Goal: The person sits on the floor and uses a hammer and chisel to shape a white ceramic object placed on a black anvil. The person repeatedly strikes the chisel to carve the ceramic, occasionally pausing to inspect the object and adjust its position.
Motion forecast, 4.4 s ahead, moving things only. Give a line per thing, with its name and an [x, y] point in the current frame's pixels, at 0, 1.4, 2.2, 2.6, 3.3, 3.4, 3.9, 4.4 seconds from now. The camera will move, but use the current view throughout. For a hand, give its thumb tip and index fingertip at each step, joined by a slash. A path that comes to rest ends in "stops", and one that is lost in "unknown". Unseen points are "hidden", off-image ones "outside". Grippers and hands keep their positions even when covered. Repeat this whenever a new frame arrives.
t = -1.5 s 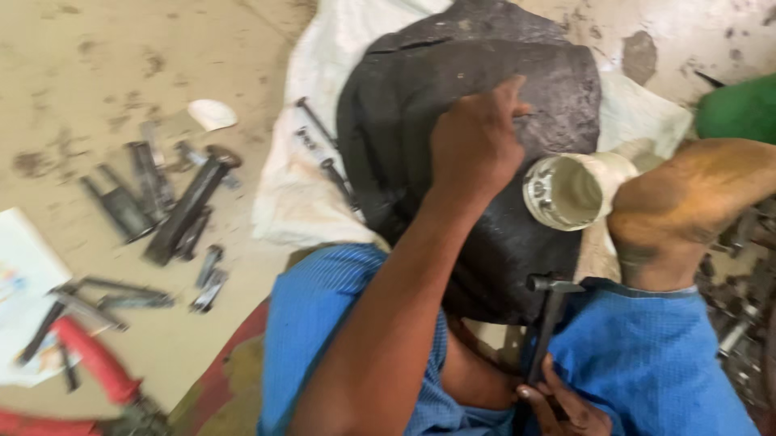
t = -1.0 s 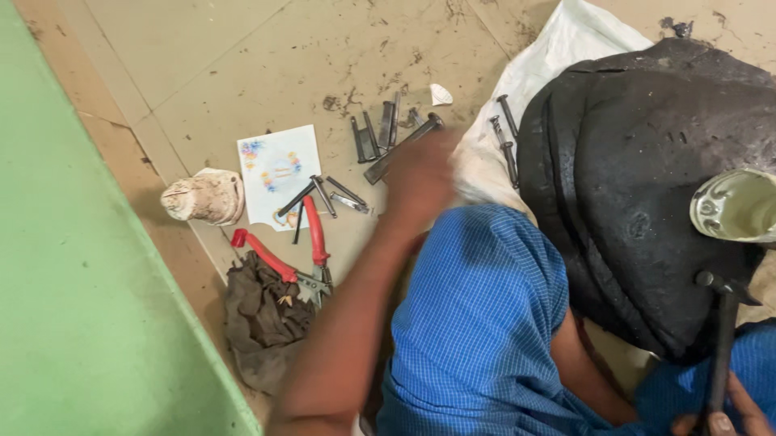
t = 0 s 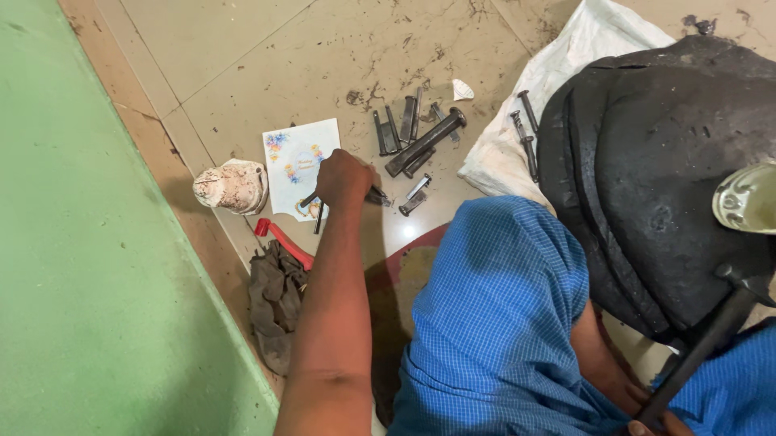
black-handled hammer: [701, 351] [710, 348] [699, 346] [707, 347] [706, 358] [705, 354] [764, 366] hidden
slim dark metal rod: hidden hidden hidden hidden [381, 113] [360, 100] stops
dark round-headed punch: [378, 133] [378, 133] [378, 133] [374, 120] [358, 151] stops
short flat steel chisel: [390, 131] [390, 131] [390, 131] [387, 114] [383, 153] stops
left hand: [365, 168]/[350, 169] [308, 166]/[307, 172] [481, 213]/[492, 181] [399, 152]/[407, 134] [462, 156]/[478, 120] [496, 198]/[523, 170] [494, 238]/[490, 204] [519, 251]/[532, 215]
right hand: [610, 401]/[618, 377] [650, 396]/[651, 372] [643, 387]/[641, 363] [645, 392]/[641, 366] [659, 416]/[660, 394] [665, 416]/[664, 393] [728, 425]/[750, 407] [665, 372]/[680, 345]

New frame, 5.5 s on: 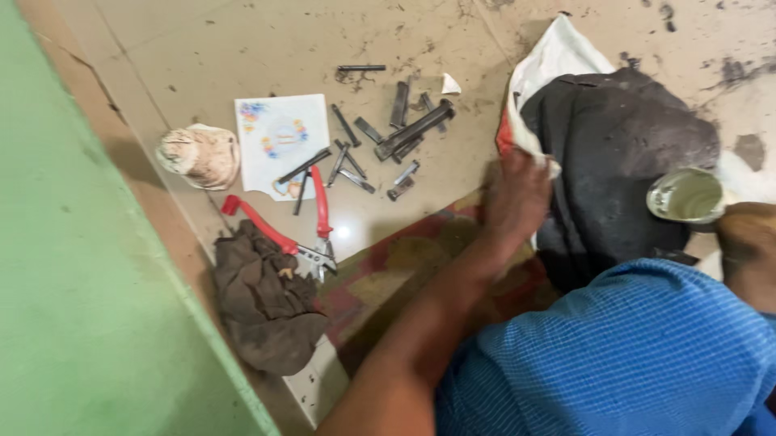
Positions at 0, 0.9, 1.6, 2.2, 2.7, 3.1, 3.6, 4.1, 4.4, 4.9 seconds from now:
black-handled hammer: hidden hidden [700, 343] [712, 352] [722, 359] [720, 361] [699, 364] [709, 392] outside outside
red-handled pliers: [303, 235] [354, 164] [347, 160] [310, 121] stops
white card with floral print: [284, 145] [311, 101] [330, 71] [330, 71] [330, 71] [330, 71] [330, 71] [330, 71] [330, 71] hidden
thin steel chisel: [337, 165] [337, 165] [337, 165] [337, 165] [394, 142] [386, 136] [416, 144] [465, 143] [713, 201] outside
long dark flat-tipped chisel: [303, 166] [349, 111] [365, 83] [365, 83] [365, 83] [365, 83] [365, 83] [365, 83] [365, 83] hidden
white woven sack: [533, 97] [553, 122] stops
left hand: [546, 178]/[545, 161] [362, 176]/[351, 150] [382, 184]/[357, 170] [367, 129]/[364, 117] [398, 167]/[388, 122] [380, 164]/[373, 129] [410, 149]/[415, 131] [464, 146]/[468, 133] [715, 224]/[712, 219] [768, 265]/[770, 258]
right hand: [584, 310]/[591, 289] [543, 282]/[552, 257] [519, 275]/[538, 248] [539, 269]/[544, 249] [534, 273]/[542, 245] [532, 270]/[545, 251] [537, 289]/[555, 266] [668, 435]/[693, 391] outside outside

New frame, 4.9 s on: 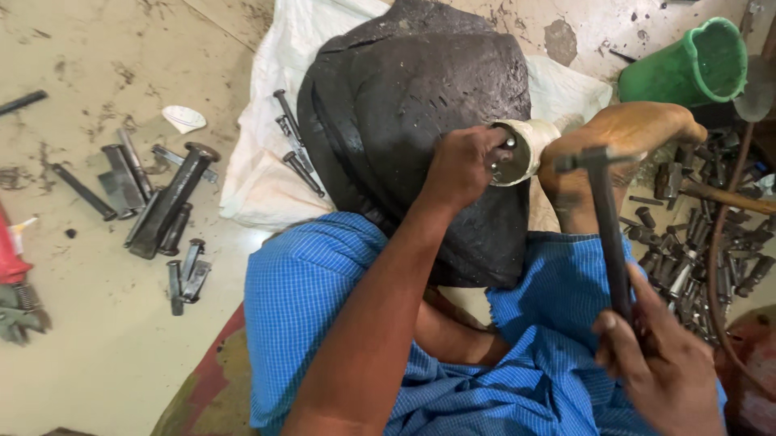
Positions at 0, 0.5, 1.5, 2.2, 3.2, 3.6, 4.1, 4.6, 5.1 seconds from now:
black-handled hammer: [612, 248] [594, 190] [604, 201] [573, 194] [604, 189] [565, 210] [693, 196] [583, 200] [599, 200]
thin steel chisel: [507, 144] [512, 146] [511, 142] [505, 144] [511, 143] [500, 157] [503, 129] [501, 144] [510, 137]
left hand: [505, 150]/[504, 142] [513, 146]/[507, 142] [502, 149]/[500, 148] [511, 151]/[512, 145] [510, 153]/[500, 154] [505, 151]/[502, 150] [508, 134]/[507, 122] [500, 140]/[498, 143] [510, 140]/[489, 149]
right hand: [608, 321]/[631, 266] [622, 275]/[633, 223] [630, 281]/[635, 227] [614, 282]/[603, 237] [618, 268]/[627, 222] [606, 294]/[603, 245] [641, 282]/[694, 227] [610, 281]/[614, 231] [604, 273]/[616, 229]

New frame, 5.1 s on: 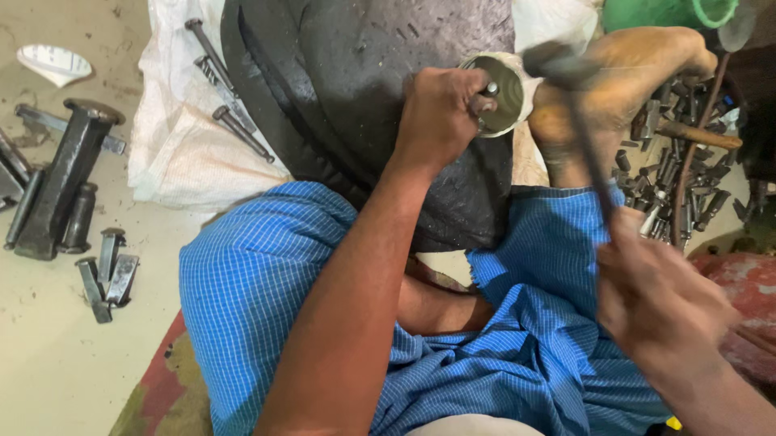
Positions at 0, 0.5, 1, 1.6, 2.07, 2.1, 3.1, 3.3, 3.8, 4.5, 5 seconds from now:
black-handled hammer: [594, 170] [615, 160] [563, 169] [610, 170] [575, 171] [601, 173] [616, 153] [605, 160] [623, 171] [555, 158] [550, 162]
thin steel chisel: [489, 92] [491, 88] [481, 97] [491, 82] [490, 99] [493, 92] [500, 77] [495, 87] [503, 85] [483, 95] [480, 97]
left hand: [489, 96]/[465, 107] [476, 97]/[476, 98] [482, 92]/[472, 96] [482, 93]/[471, 95] [486, 91]/[478, 89] [487, 93]/[477, 91] [482, 88]/[486, 79] [476, 92]/[488, 86] [487, 86]/[491, 80] [478, 99]/[488, 89] [489, 89]/[480, 90]
right hand: [594, 249]/[616, 205] [612, 243]/[628, 205] [582, 256]/[591, 209] [583, 238]/[595, 195] [583, 247]/[592, 206] [585, 241]/[598, 201] [616, 244]/[640, 207] [597, 237]/[622, 196] [594, 235]/[609, 191] [597, 249]/[597, 206] [590, 260]/[596, 213]

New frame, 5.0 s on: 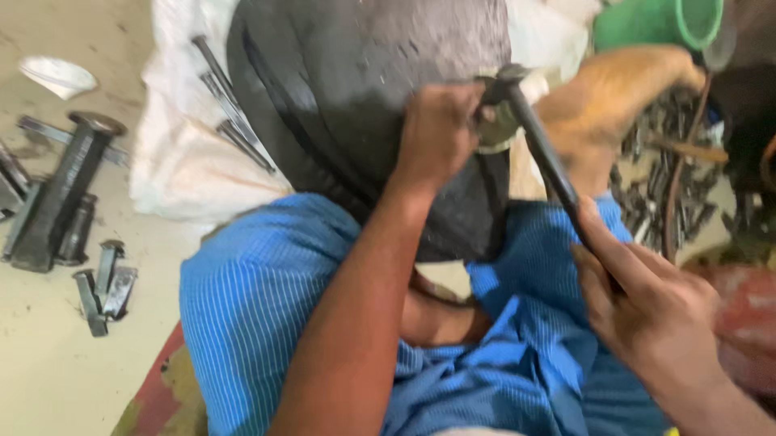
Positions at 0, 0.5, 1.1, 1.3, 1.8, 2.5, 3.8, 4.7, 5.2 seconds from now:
black-handled hammer: [550, 170] [543, 165] [607, 169] [553, 161] [543, 171] [585, 170] [610, 151] [574, 171] [568, 175]
left hand: [490, 98]/[481, 99] [480, 102]/[490, 91] [477, 113]/[480, 95] [476, 101]/[486, 84] [481, 112]/[488, 97] [484, 103]/[467, 110] [487, 106]/[474, 108] [484, 101]/[485, 100] [489, 98]/[483, 101]
right hand: [591, 267]/[597, 220] [587, 264]/[586, 216] [615, 243]/[627, 188] [604, 258]/[602, 212] [590, 272]/[591, 222] [600, 256]/[612, 198] [625, 247]/[653, 199] [594, 260]/[605, 209] [588, 257]/[597, 210]

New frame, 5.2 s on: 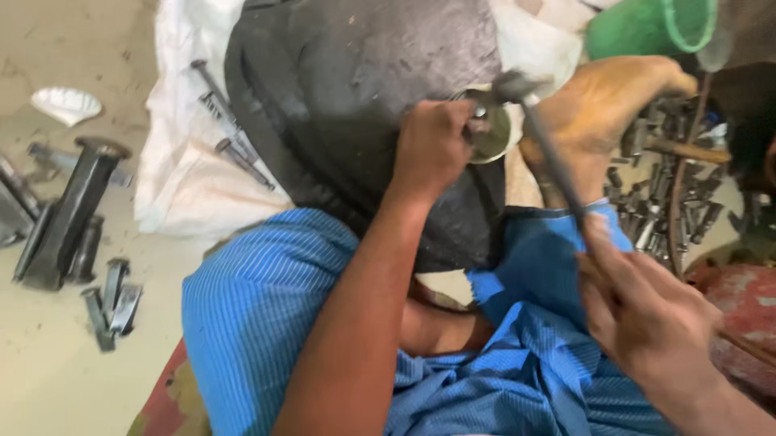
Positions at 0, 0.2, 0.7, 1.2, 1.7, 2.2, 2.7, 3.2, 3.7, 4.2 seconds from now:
black-handled hammer: [558, 176] [532, 173] [529, 175] [530, 178] [622, 175] [559, 189] [629, 230] [612, 316] [638, 357] [607, 323]
hollow white ceramic piece: [491, 122] [491, 122] [491, 122] [491, 122] [491, 122] [491, 122] [491, 122] [503, 125] [512, 115] [502, 100]
thin steel chisel: [477, 117] [468, 118] [467, 121] [464, 120] [483, 104] [476, 112] [435, 70] hidden hidden hidden
left hand: [478, 103]/[473, 106] [483, 103]/[480, 98] [481, 105]/[482, 97] [476, 101]/[476, 100] [473, 101]/[478, 104] [472, 102]/[482, 98] [459, 72]/[450, 68] [486, 79]/[488, 74] [492, 73]/[486, 80] [488, 47]/[469, 44]
right hand: [581, 256]/[587, 210] [577, 264]/[573, 221] [572, 265]/[568, 220] [577, 272]/[579, 230] [604, 260]/[608, 258] [577, 263]/[585, 214] [584, 288]/[606, 253] [579, 361]/[588, 329] [598, 404]/[612, 372] [573, 382]/[585, 349]

